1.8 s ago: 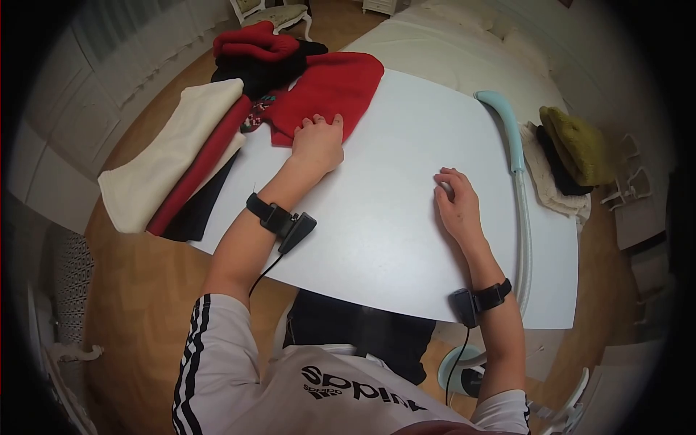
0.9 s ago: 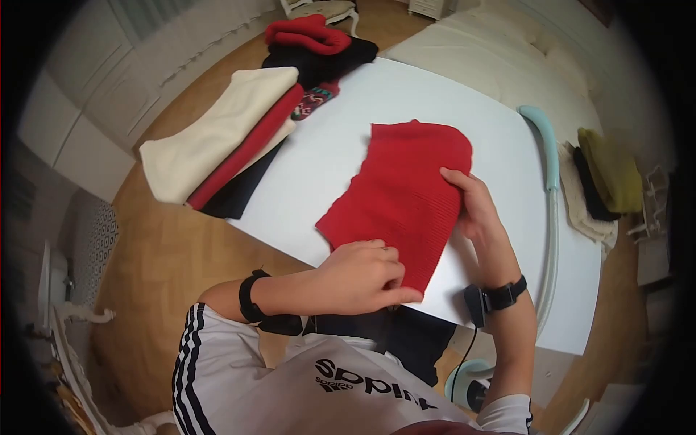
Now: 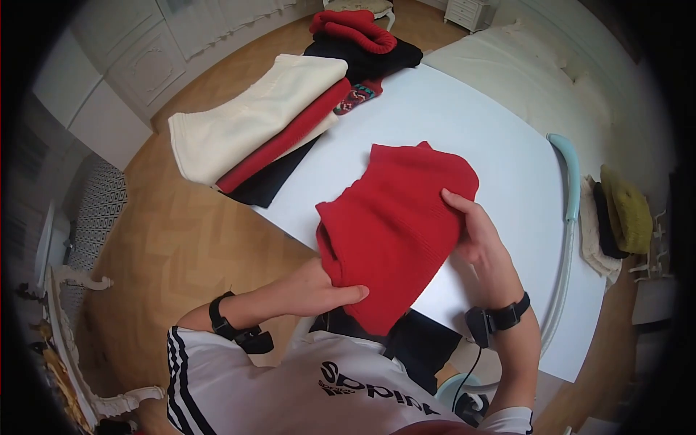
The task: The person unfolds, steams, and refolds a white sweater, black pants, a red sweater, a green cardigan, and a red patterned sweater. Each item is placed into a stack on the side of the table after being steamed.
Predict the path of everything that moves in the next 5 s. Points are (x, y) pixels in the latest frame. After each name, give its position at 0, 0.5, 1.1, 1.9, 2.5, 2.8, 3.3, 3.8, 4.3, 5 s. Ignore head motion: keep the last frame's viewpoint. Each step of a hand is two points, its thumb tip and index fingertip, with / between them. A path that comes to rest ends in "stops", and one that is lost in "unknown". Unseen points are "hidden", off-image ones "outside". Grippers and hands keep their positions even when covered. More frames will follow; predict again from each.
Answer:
red knit sweater: (397, 228) (253, 71) (259, 101) stops
olive green cardigan: (628, 213) (628, 213) (628, 213) (630, 206) (575, 117) (477, 174) (475, 176) (478, 180) (473, 224) (456, 229)
left hand: (366, 288)/(372, 272) (151, 103)/(177, 107) (188, 128)/(175, 157) (455, 194)/(439, 205) (479, 142)/(493, 182) (440, 124)/(456, 138) (440, 136)/(449, 144) (415, 127)/(424, 126) (432, 210)/(434, 216) (430, 147)/(405, 106)
right hand: (446, 190)/(435, 190) (331, 1)/(329, 4) (391, 83)/(397, 90) (643, 230)/(652, 222) (644, 126)/(642, 112) (524, 221)/(532, 192) (523, 210)/(526, 186) (554, 238)/(559, 229) (552, 295)/(538, 287) (523, 232)/(550, 215)

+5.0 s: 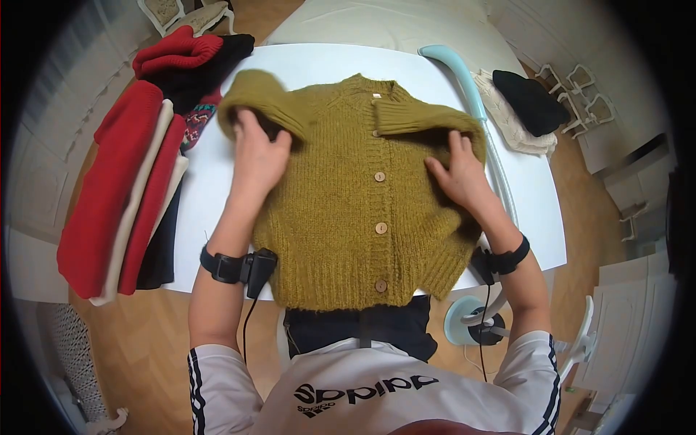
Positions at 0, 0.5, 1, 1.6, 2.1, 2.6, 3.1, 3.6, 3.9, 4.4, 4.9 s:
light blue steamer wand: (461, 73) (461, 73) (462, 76) (471, 52) (601, 40) (533, 46) (454, 136) (391, 202) (431, 234) (542, 189) (503, 187)
left hand: (287, 130)/(244, 103) (270, 135)/(252, 112) (274, 140)/(272, 118) (299, 145)/(284, 125) (298, 145)/(284, 125) (297, 145)/(283, 126) (296, 144)/(282, 124) (292, 147)/(284, 126) (286, 160)/(282, 128) (282, 154)/(281, 121) (281, 155)/(280, 122)
right hand: (434, 160)/(455, 128) (499, 145)/(515, 145) (486, 118)/(498, 106) (480, 83)/(491, 91) (589, 66)/(598, 74) (557, 124)/(561, 111) (508, 199)/(499, 146) (473, 272)/(470, 214) (509, 286)/(499, 240) (563, 262)/(573, 219) (536, 261)/(543, 220)

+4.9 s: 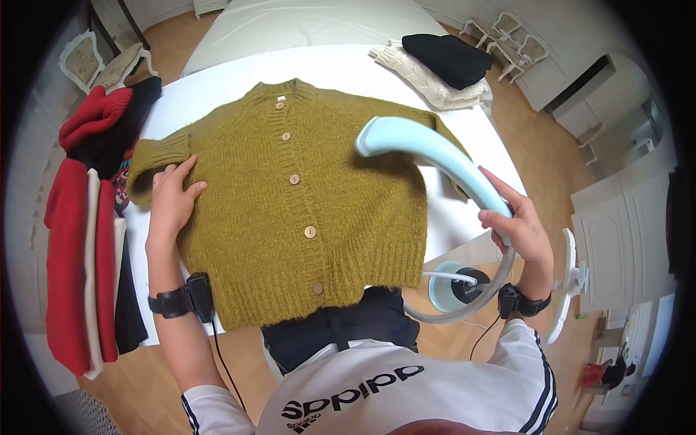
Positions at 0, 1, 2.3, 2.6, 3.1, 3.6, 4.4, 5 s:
olive green cardigan: (299, 201) (299, 201) (274, 206) (287, 201) (304, 196) (300, 196) (305, 197) (295, 189)
light blue steamer wand: (433, 149) (440, 141) (183, 172) (289, 107) (363, 29) (360, 39) (393, 52) (393, 52)
left hand: (201, 188)/(192, 156) (200, 187)/(182, 149) (129, 151)/(123, 157) (156, 146)/(149, 148) (212, 156)/(206, 155) (230, 161)/(227, 144) (248, 189)/(240, 147) (240, 193)/(227, 150)
right hand: (485, 217)/(482, 172) (482, 209)/(488, 168) (271, 193)/(254, 142) (370, 155)/(367, 111) (381, 60)/(394, 51) (373, 68)/(389, 65) (435, 164)/(434, 158) (387, 112)/(385, 90)

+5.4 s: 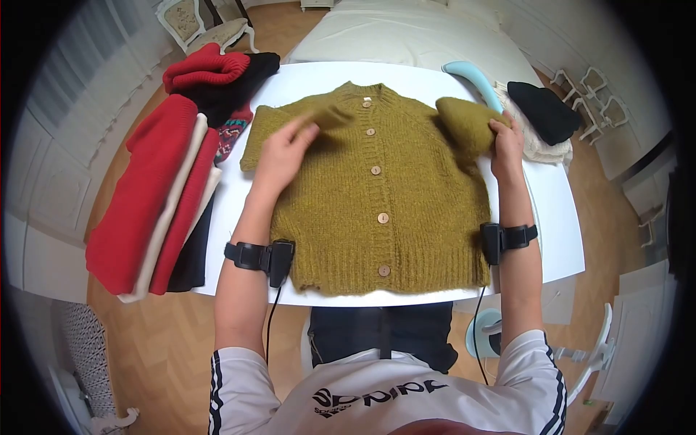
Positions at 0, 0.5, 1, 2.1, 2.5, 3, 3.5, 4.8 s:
olive green cardigan: (375, 190) (374, 191) (373, 193) (378, 184) (377, 181) (375, 177) (107, 110) (131, 183)
left hand: (312, 127)/(309, 116) (337, 153)/(332, 138) (327, 270)/(316, 224) (370, 212)/(361, 164) (289, 198)/(254, 173) (253, 150)/(266, 143) unknown
right hand: (492, 116)/(501, 109) (420, 161)/(399, 156) (477, 235)/(490, 201) (486, 205)/(507, 186) (511, 206)/(492, 201) (483, 175)/(470, 164) outside (550, 114)/(571, 120)

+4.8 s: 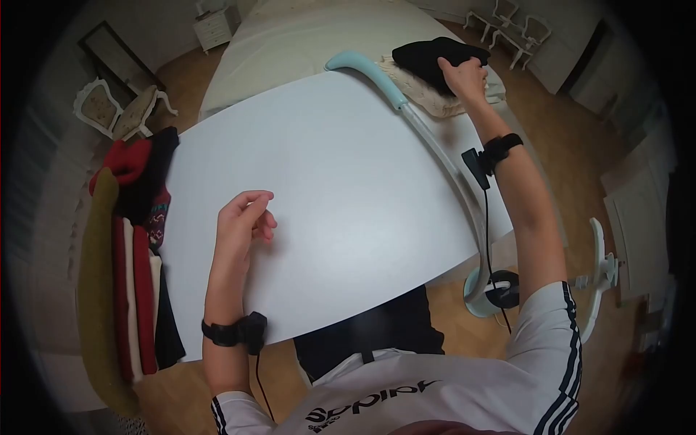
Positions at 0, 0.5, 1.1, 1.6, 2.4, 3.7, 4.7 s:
light blue steamer wand: (372, 73) (372, 73) (372, 73) (372, 73) (358, 68) (417, 122) (454, 65)
black pants: (435, 62) (443, 47) (294, 222) (305, 192) (294, 206) (294, 206) (318, 191)
left hand: (261, 198)/(268, 199) (256, 197)/(267, 196) (221, 184)/(262, 183) (218, 201)/(224, 191) (249, 213)/(230, 192) (217, 223)/(216, 186) (278, 191)/(280, 179)
right hand: (442, 62)/(470, 57) (455, 39)/(459, 45) (368, 222)/(325, 197) (391, 141)/(383, 143) (385, 100)/(399, 93) (500, 175)/(496, 166) (471, 173)/(476, 169)

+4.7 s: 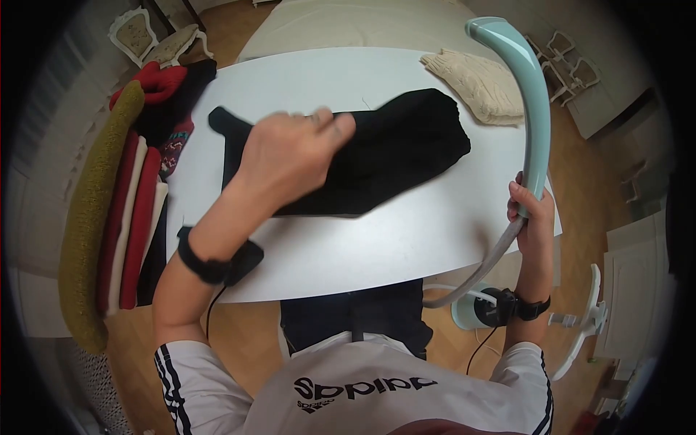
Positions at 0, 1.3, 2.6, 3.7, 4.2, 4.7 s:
light blue steamer wand: (526, 82) (401, 175) (418, 139) (408, 43) stops
black pants: (364, 154) (345, 188) (331, 163) stops
left hand: (328, 141)/(336, 130) (316, 105)/(308, 87) (304, 162)/(308, 136) (303, 165)/(287, 133) (299, 165)/(286, 135) (295, 166)/(286, 137)
right hand: (512, 182)/(514, 181) (444, 258)/(453, 221) (474, 239)/(478, 214) (428, 79)/(434, 81) (418, 78)/(430, 86) (421, 70)/(443, 62)

